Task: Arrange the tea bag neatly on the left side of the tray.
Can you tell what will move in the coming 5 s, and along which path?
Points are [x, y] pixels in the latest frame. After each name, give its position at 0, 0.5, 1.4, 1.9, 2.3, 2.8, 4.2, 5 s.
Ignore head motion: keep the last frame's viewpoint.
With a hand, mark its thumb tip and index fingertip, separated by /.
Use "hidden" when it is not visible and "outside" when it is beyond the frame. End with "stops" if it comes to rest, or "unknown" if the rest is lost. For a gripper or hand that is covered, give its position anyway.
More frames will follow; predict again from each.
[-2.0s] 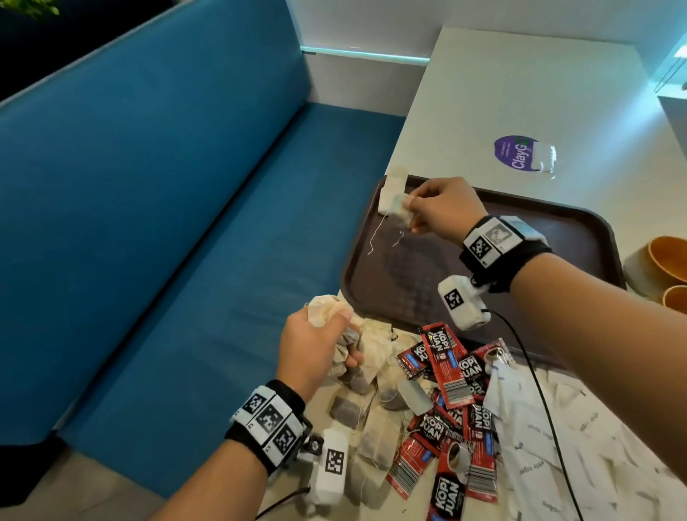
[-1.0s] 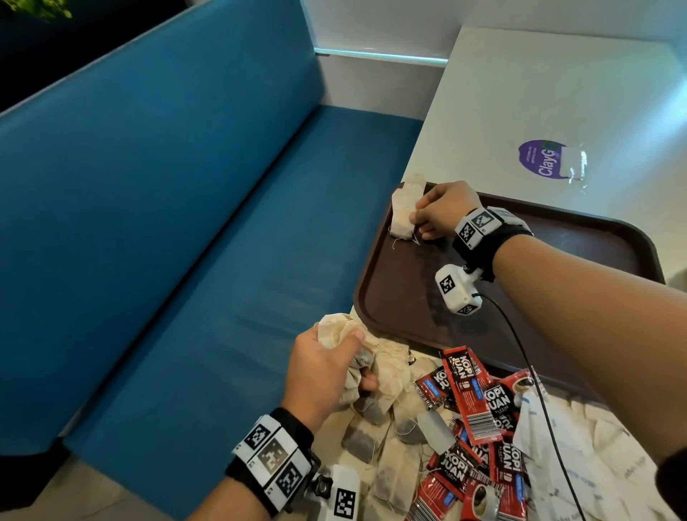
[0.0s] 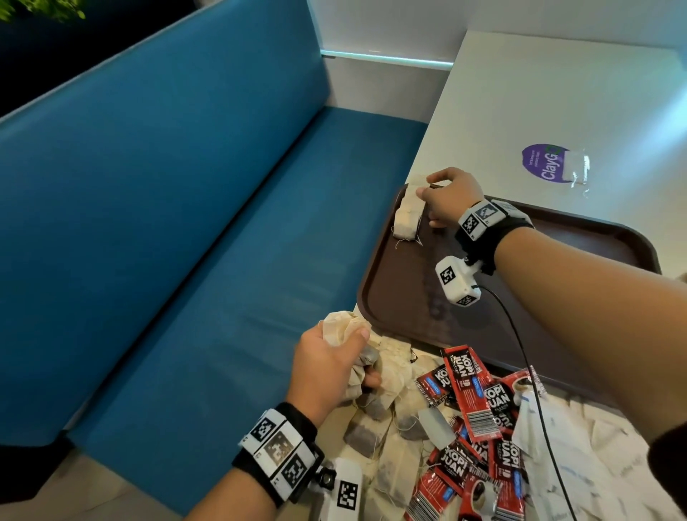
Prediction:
bunch of tea bags: [347, 333] [345, 330] [343, 357] [352, 342] [354, 342] [354, 341] [341, 341] [345, 339]
white tea bag: hidden hidden [420, 367] [438, 274] [396, 254] [400, 236] stops
white tea bag: hidden hidden hidden hidden hidden hidden [386, 329] [392, 273]
left hand: [364, 329]/[361, 336] [373, 336]/[367, 339] [361, 357]/[374, 366] [361, 338]/[370, 348] [362, 338]/[368, 349] [362, 337]/[366, 342] [370, 344]/[374, 350] [361, 337]/[369, 353]
right hand: [418, 191]/[425, 186] [415, 283]/[412, 284] [430, 348]/[426, 343] [451, 260]/[451, 265] [408, 244]/[409, 246] [411, 225]/[416, 226] [402, 318]/[398, 324] [402, 262]/[402, 263]

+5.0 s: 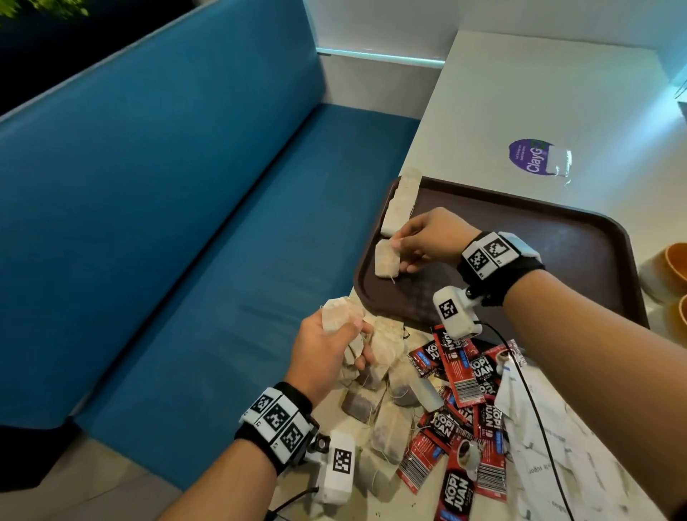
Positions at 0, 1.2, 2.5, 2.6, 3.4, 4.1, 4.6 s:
white tea bag: [386, 259] [391, 230] [393, 231] [393, 231] [393, 231] hidden hidden
white tea bag: hidden hidden [367, 332] [369, 331] [401, 265] [388, 237] [388, 237]
left hand: [357, 316]/[365, 331] [357, 316]/[363, 330] [361, 333]/[358, 319] [362, 331]/[359, 321] stops
right hand: [395, 248]/[396, 249] [391, 243]/[395, 226] [364, 341]/[373, 332] [367, 339]/[378, 337] [408, 259]/[415, 259] [394, 224]/[405, 215] [384, 244]/[389, 229]

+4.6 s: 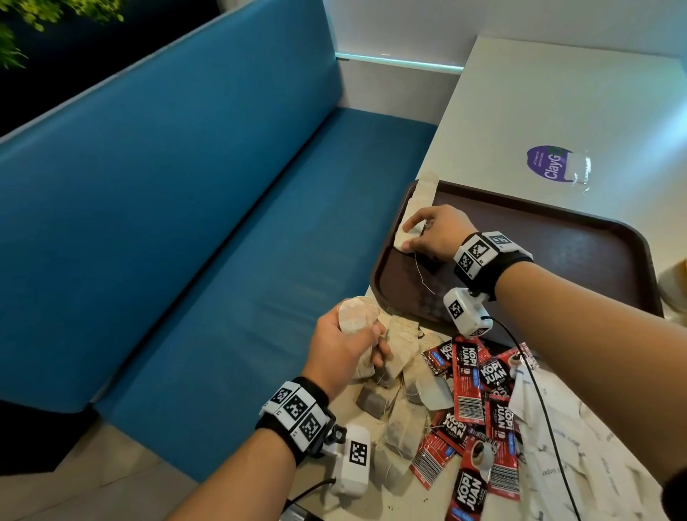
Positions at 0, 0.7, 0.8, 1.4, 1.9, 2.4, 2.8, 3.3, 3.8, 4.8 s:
white tea bag: hidden [366, 310] [365, 312] [405, 272] [398, 277] [401, 252] stops
white tea bag: hidden hidden hidden hidden hidden hidden hidden hidden [367, 330] [421, 265]
left hand: [376, 325]/[373, 322] [374, 329]/[373, 305] [372, 334]/[376, 319] [373, 324]/[373, 319] [374, 322]/[373, 320] [373, 322]/[373, 326] [372, 321]/[374, 325] [371, 321]/[372, 320] [362, 330]/[374, 308] [374, 308]/[372, 316]
right hand: [400, 246]/[406, 231] [374, 326]/[381, 312] [374, 315]/[378, 293] [413, 257]/[411, 257] [406, 260]/[406, 265] [417, 230]/[417, 225] [397, 266]/[399, 248] [396, 261]/[399, 242] [372, 325]/[378, 319] [426, 255]/[435, 262]

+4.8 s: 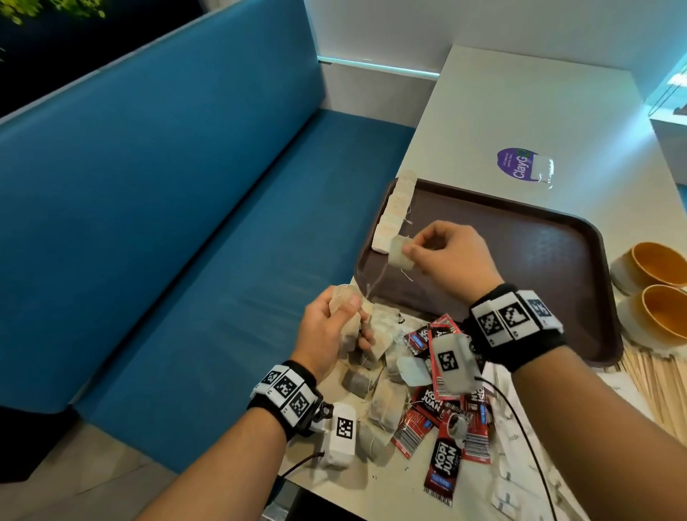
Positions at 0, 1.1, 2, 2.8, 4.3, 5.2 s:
white tea bag: [400, 252] [376, 250] [379, 249] [379, 249] hidden hidden
white tea bag: hidden hidden hidden [347, 305] [375, 255] [375, 253]
left hand: [357, 295]/[356, 302] [359, 298]/[358, 304] [357, 298]/[357, 304] [362, 315]/[359, 291] [355, 305]/[357, 302] [355, 320]/[354, 296]
right hand: [405, 245]/[413, 250] [376, 269]/[378, 253] [386, 277]/[384, 274] [349, 314]/[355, 306] [374, 274]/[379, 257] [364, 270]/[367, 261]

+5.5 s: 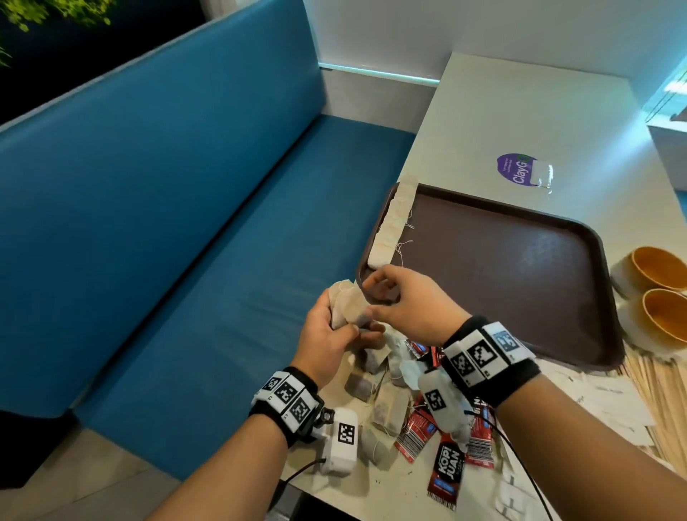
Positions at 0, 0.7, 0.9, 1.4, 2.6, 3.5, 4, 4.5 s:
white tea bag: [353, 306] [399, 243] [375, 278] [376, 270] [378, 262] hidden hidden hidden
white tea bag: hidden hidden hidden hidden [348, 304] [376, 277] [374, 270] [376, 264]
left hand: [359, 327]/[357, 293] [349, 313]/[361, 311] [350, 313]/[360, 312] [351, 310]/[356, 306] [358, 313]/[362, 298] [348, 313]/[357, 305] stops
right hand: [366, 309]/[365, 289] [409, 234]/[409, 241] [383, 263]/[384, 268] [379, 264]/[385, 255] [355, 304]/[364, 302] [380, 268]/[389, 272] [372, 285]/[375, 271] [372, 276]/[377, 261]

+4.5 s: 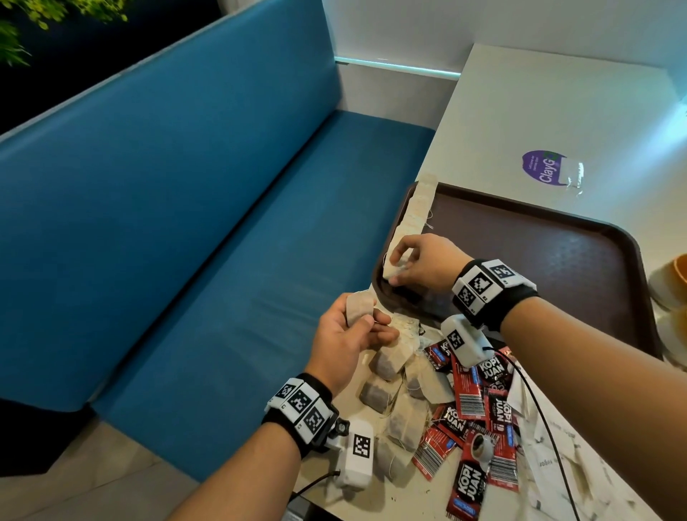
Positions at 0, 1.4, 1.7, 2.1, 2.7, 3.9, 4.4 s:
bunch of tea bags: [360, 306] [359, 304] [359, 304] [360, 304] [361, 310] [399, 273] [402, 273]
left hand: [364, 317]/[373, 310] [367, 317]/[373, 310] [366, 317]/[373, 310] [368, 318]/[374, 310] [364, 323]/[367, 300] [395, 306]/[404, 283] [388, 302]/[398, 276]
right hand: [389, 280]/[395, 264] [424, 229]/[428, 232] [424, 217]/[426, 224] [424, 213]/[426, 217] [364, 309]/[366, 297] [405, 263]/[415, 257] [407, 264]/[407, 258]

